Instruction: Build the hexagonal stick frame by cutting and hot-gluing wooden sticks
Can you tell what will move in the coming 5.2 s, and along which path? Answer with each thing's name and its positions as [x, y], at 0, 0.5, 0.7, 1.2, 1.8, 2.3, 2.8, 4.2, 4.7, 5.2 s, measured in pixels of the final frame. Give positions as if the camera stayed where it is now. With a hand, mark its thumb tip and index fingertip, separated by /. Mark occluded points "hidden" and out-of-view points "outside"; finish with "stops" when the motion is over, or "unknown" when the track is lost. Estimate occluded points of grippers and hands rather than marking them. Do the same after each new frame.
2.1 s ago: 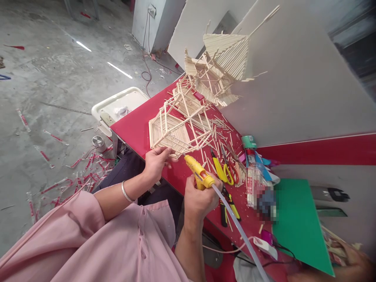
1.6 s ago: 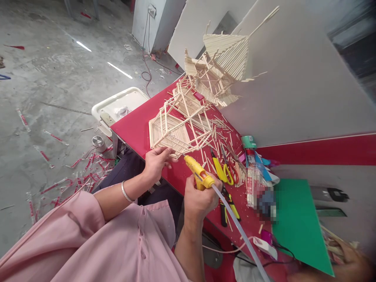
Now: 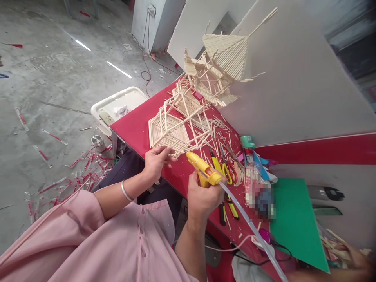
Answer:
yellow hot glue gun: [204, 169] [202, 169] [201, 169] [199, 169] [200, 171] [214, 183] [203, 182] stops
right hand: [199, 170]/[208, 169] [198, 170]/[205, 169] [197, 170]/[205, 169] [196, 171]/[203, 170] [195, 172]/[203, 171] [210, 188]/[207, 187] [209, 187]/[197, 190] [168, 160]/[172, 145] stops

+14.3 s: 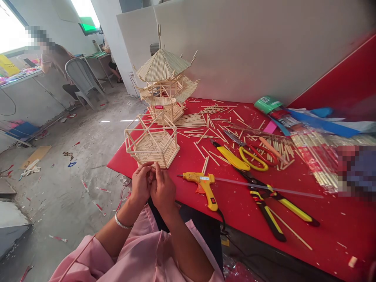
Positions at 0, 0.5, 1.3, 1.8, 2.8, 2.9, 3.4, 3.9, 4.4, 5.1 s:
left hand: [153, 166]/[154, 164] [153, 166]/[154, 164] [153, 167]/[154, 164] [153, 166]/[154, 164] [153, 166]/[154, 164] [153, 166]/[154, 164] [152, 167]/[153, 164] [150, 170]/[151, 174] [148, 177]/[149, 172] [176, 175]/[181, 166]
right hand: [157, 178]/[155, 161] [157, 178]/[155, 161] [157, 178]/[155, 161] [157, 178]/[155, 161] [157, 177]/[155, 161] [157, 177]/[155, 161] [158, 177]/[156, 163] [170, 181]/[167, 179] [204, 148]/[202, 148] [222, 167]/[219, 166]

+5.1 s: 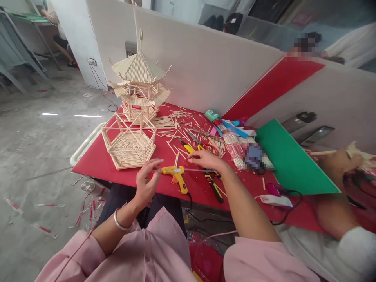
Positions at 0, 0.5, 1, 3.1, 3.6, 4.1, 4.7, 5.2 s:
short wooden stick piece: hidden hidden hidden [181, 148] [180, 143] [180, 139] [178, 139] [177, 144]
left hand: [160, 170]/[164, 162] [168, 152]/[166, 144] [184, 146]/[180, 142] [185, 147]/[180, 148] [185, 144]/[179, 145] [184, 139]/[179, 140] [184, 139]/[178, 141] [182, 142]/[175, 145]
right hand: [189, 160]/[187, 160] [196, 142]/[194, 142] [199, 142]/[197, 142] unknown

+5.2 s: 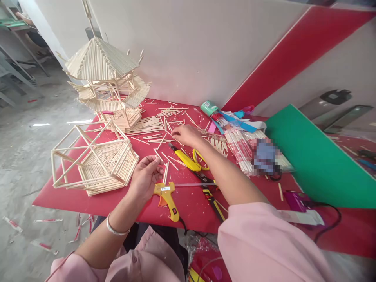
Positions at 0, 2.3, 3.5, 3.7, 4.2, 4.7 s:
short wooden stick piece: [159, 159] [110, 194] [107, 207] [112, 203] [113, 209] [118, 209]
left hand: [163, 158]/[156, 159] [110, 197]/[113, 195] [106, 208]/[108, 210] [112, 203]/[114, 208] [112, 203]/[115, 199] [117, 206]/[117, 205]
right hand: [172, 136]/[171, 135] [152, 157]/[148, 156] [105, 213]/[102, 201] [117, 208]/[111, 201] [118, 217]/[110, 209] [120, 212]/[117, 204]

